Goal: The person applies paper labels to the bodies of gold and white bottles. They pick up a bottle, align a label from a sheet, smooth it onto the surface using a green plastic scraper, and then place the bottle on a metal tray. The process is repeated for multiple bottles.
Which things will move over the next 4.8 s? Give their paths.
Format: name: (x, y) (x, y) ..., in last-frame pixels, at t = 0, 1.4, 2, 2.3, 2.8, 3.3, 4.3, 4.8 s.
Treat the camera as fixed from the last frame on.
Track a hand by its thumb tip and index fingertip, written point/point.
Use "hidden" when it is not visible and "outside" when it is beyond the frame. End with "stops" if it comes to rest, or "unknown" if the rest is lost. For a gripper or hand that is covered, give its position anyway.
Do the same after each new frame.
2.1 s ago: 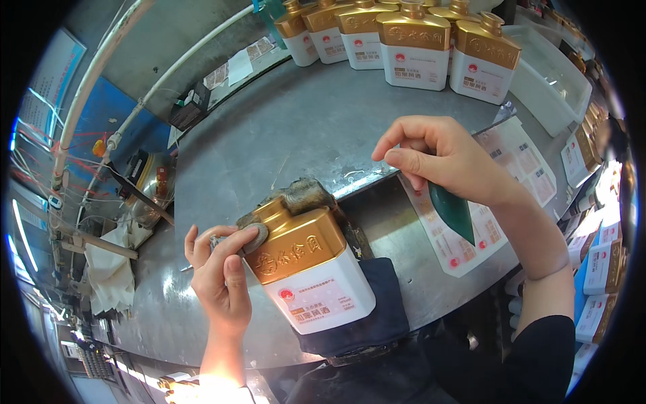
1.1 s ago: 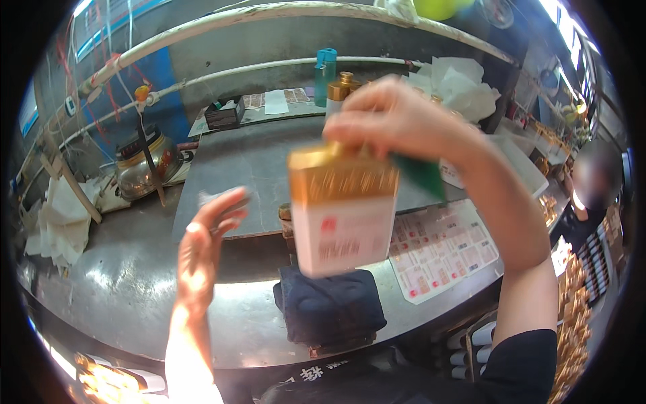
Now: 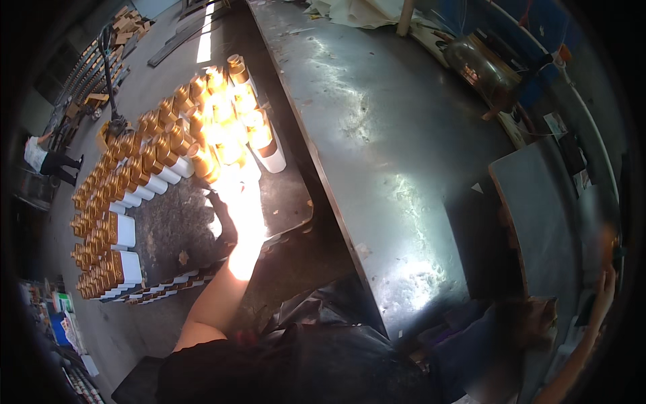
gold and white bottle: (608, 245) (594, 254) (594, 254) (594, 254) (594, 254) (594, 254) hidden hidden
gold and white bottle: (230, 146) (488, 305) (471, 283) (478, 304) (488, 321) (499, 342) stops
green plastic scraper: hidden hidden outside outside outside (497, 397) (479, 400) (477, 402)
label with barcode and text: hidden outside outside outside outside (497, 364) (492, 361) (493, 358)
left hand: (252, 180)/(239, 169) (520, 289)/(514, 287) (518, 264)/(504, 253) (527, 290)/(524, 256) (438, 355)/(500, 327) (476, 369)/(526, 308) (513, 344)/(542, 295) (503, 360)/(538, 298)

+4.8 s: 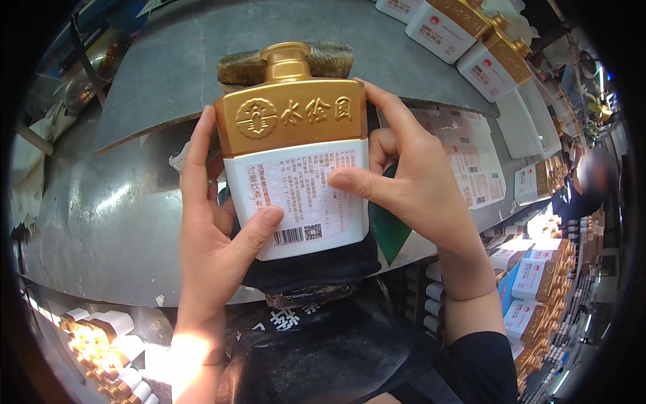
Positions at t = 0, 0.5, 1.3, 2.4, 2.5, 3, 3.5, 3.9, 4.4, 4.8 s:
gold and white bottle: (296, 167) (296, 167) (298, 164) (307, 162) (307, 162) (307, 162) (307, 162) (288, 177) (271, 154) (257, 173)
green plastic scraper: (389, 228) (385, 227) (388, 229) (275, 305) (329, 101) (258, 285) (342, 33) (384, 94) (486, 165) (441, 148)
label with barcode and text: (303, 198) (300, 200) (305, 200) (315, 198) (315, 198) (315, 198) (315, 198) (303, 218) hidden hidden
left hand: (282, 207)/(210, 113) (291, 211)/(211, 116) (287, 215)/(216, 122) (183, 216)/(203, 179) (183, 219)/(203, 182) (184, 211)/(204, 175) (263, 268)/(210, 179) (270, 253)/(239, 211) (287, 240)/(268, 169) (260, 246)/(184, 180)
right hand: (338, 179)/(363, 96) (335, 181)/(360, 92) (336, 175)/(360, 95) (332, 231)/(306, 222) (347, 150)/(327, 126) (290, 300)/(279, 291) (371, 19)/(332, 22) (243, 46)/(276, 57) (441, 104)/(428, 113) (426, 123)/(429, 110)

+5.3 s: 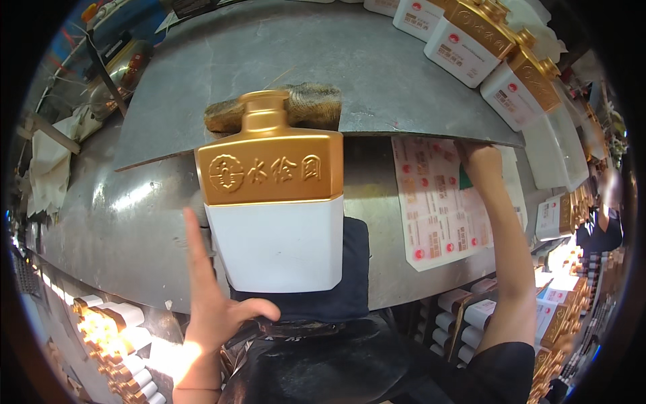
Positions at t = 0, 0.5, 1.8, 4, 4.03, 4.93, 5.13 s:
gold and white bottle: (275, 205) (288, 193) stops
green plastic scraper: (465, 179) (452, 359) (389, 314) (375, 306) (374, 304) (388, 302) (431, 232)
label with red logo: hidden (397, 258) (277, 240) (289, 238) stops
left hand: (282, 306)/(192, 216) (291, 275)/(221, 184) (254, 243)/(208, 175) (267, 251)/(244, 192) (268, 251)/(240, 189) (258, 247)/(256, 202) (247, 248)/(251, 206)
right hand: (458, 144)/(463, 135) (448, 255)/(453, 259) (370, 251)/(372, 196) (342, 256)/(365, 171) (342, 253)/(366, 168) (383, 230)/(384, 180) (442, 217)/(435, 188)

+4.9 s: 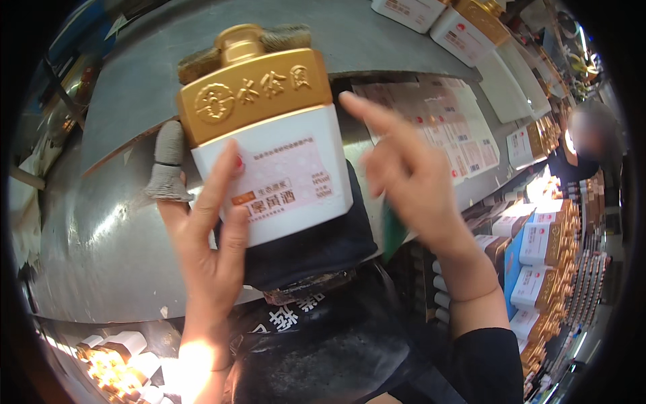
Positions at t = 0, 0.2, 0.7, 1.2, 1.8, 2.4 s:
green plastic scraper: (394, 228) (413, 153) (361, 232) stops
left hand: (244, 200)/(234, 147) (232, 202)/(230, 151) (248, 196)/(261, 148) unknown
right hand: (368, 154)/(357, 108) (421, 134)/(406, 113) (363, 222)/(366, 178) (360, 222)/(362, 175) (361, 223)/(358, 175) (359, 227)/(360, 179)

